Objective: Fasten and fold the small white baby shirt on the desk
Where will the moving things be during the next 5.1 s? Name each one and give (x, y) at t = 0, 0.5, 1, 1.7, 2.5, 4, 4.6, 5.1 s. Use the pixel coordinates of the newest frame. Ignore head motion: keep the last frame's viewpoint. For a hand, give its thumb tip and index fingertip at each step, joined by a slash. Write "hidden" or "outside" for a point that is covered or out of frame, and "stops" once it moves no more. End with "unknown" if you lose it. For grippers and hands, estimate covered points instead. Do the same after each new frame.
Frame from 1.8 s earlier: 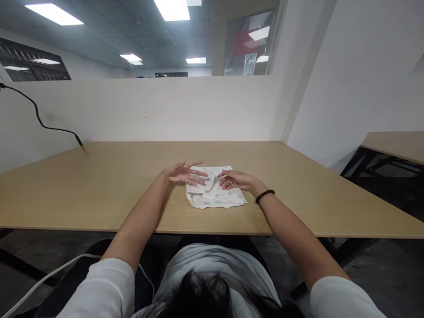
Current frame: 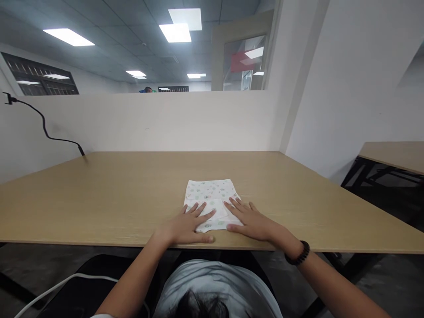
small white patterned baby shirt: (213, 203) (215, 224) (217, 201) (214, 202) (216, 198) stops
left hand: (214, 242)/(214, 210) (184, 246)/(197, 234) (194, 196)/(194, 199) (196, 191)/(190, 176) (218, 197)/(214, 186) (195, 194)/(190, 191) (202, 191)/(200, 180) (198, 194)/(197, 187)
right hand: (227, 228)/(225, 203) (255, 251)/(242, 235) (243, 191)/(240, 194) (237, 187)/(240, 177) (218, 198)/(223, 186) (244, 197)/(249, 202) (237, 195)/(236, 184) (235, 197)/(240, 189)

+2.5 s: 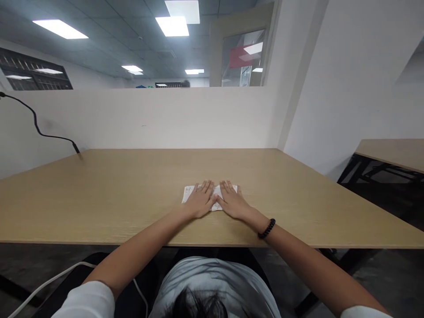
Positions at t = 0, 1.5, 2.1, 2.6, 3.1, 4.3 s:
left hand: (216, 195)/(212, 184) (193, 193)/(188, 190) (200, 189)/(198, 178) (196, 192)/(195, 185) (192, 189)/(193, 190) (214, 218)/(212, 200)
right hand: (216, 196)/(221, 185) (242, 195)/(248, 201) (235, 194)/(234, 182) (233, 196)/(238, 187) (238, 193)/(236, 187) (240, 194)/(237, 193)

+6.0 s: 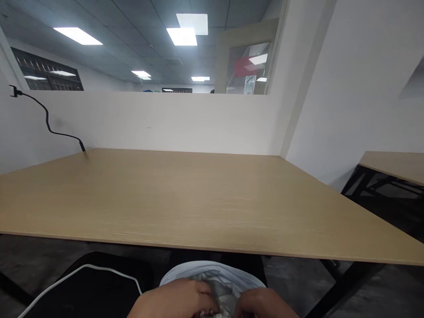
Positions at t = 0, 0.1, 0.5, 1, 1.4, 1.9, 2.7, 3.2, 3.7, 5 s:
small white patterned baby shirt: (224, 303) (223, 303) (215, 304) (218, 300) (219, 304) (217, 303) (218, 303) (218, 300) (220, 302) (224, 306)
left hand: outside outside (214, 314)/(216, 301) (222, 290)/(224, 283) (229, 305)/(224, 293) outside/(226, 303) (224, 288)/(216, 296) (217, 296)/(218, 298) (212, 315)/(215, 303) outside

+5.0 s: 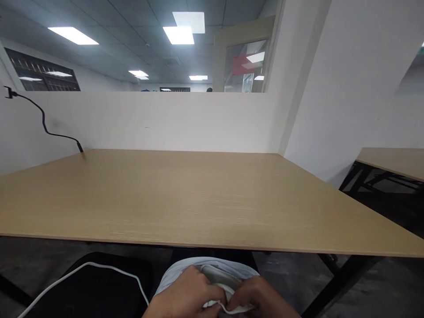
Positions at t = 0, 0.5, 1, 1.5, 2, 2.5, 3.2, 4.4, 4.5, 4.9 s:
small white patterned baby shirt: (224, 302) (212, 296) (217, 288) (217, 227) (214, 205) (218, 213) stops
left hand: (223, 315)/(227, 315) (189, 274)/(187, 279) (192, 285)/(189, 280) (185, 171)/(175, 177) (196, 188)/(192, 181) (206, 193)/(205, 182) (212, 192)/(211, 193) stops

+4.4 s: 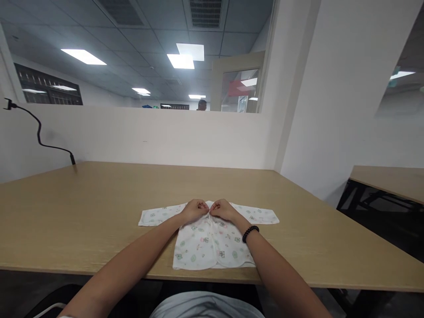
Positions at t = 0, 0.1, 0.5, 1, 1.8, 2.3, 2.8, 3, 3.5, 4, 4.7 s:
left hand: (209, 212)/(208, 212) (209, 213)/(208, 212) (207, 214)/(209, 212) (206, 212)/(210, 212) (213, 227)/(211, 225) (212, 227)/(210, 225) (212, 227)/(210, 226) (212, 226)/(210, 226) (210, 226)/(208, 226) (208, 224)/(205, 224) (210, 219)/(206, 219)
right hand: (209, 213)/(212, 214) (208, 213)/(213, 215) (208, 209)/(215, 214) (209, 217)/(219, 218) (216, 222)/(221, 221) (217, 223)/(217, 222) (217, 224)/(215, 222) (216, 224)/(214, 222) (215, 224)/(216, 223) (213, 224)/(216, 224) (203, 234)/(220, 232)

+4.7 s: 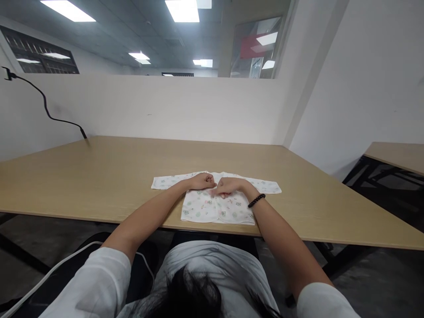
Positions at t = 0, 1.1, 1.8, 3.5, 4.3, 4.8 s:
left hand: (216, 186)/(212, 186) (219, 206)/(215, 202) (218, 204)/(216, 200) (214, 202)/(212, 199) (205, 174)/(202, 175) (194, 176)/(197, 172)
right hand: (210, 198)/(224, 197) (222, 204)/(224, 199) (222, 202)/(224, 199) unknown

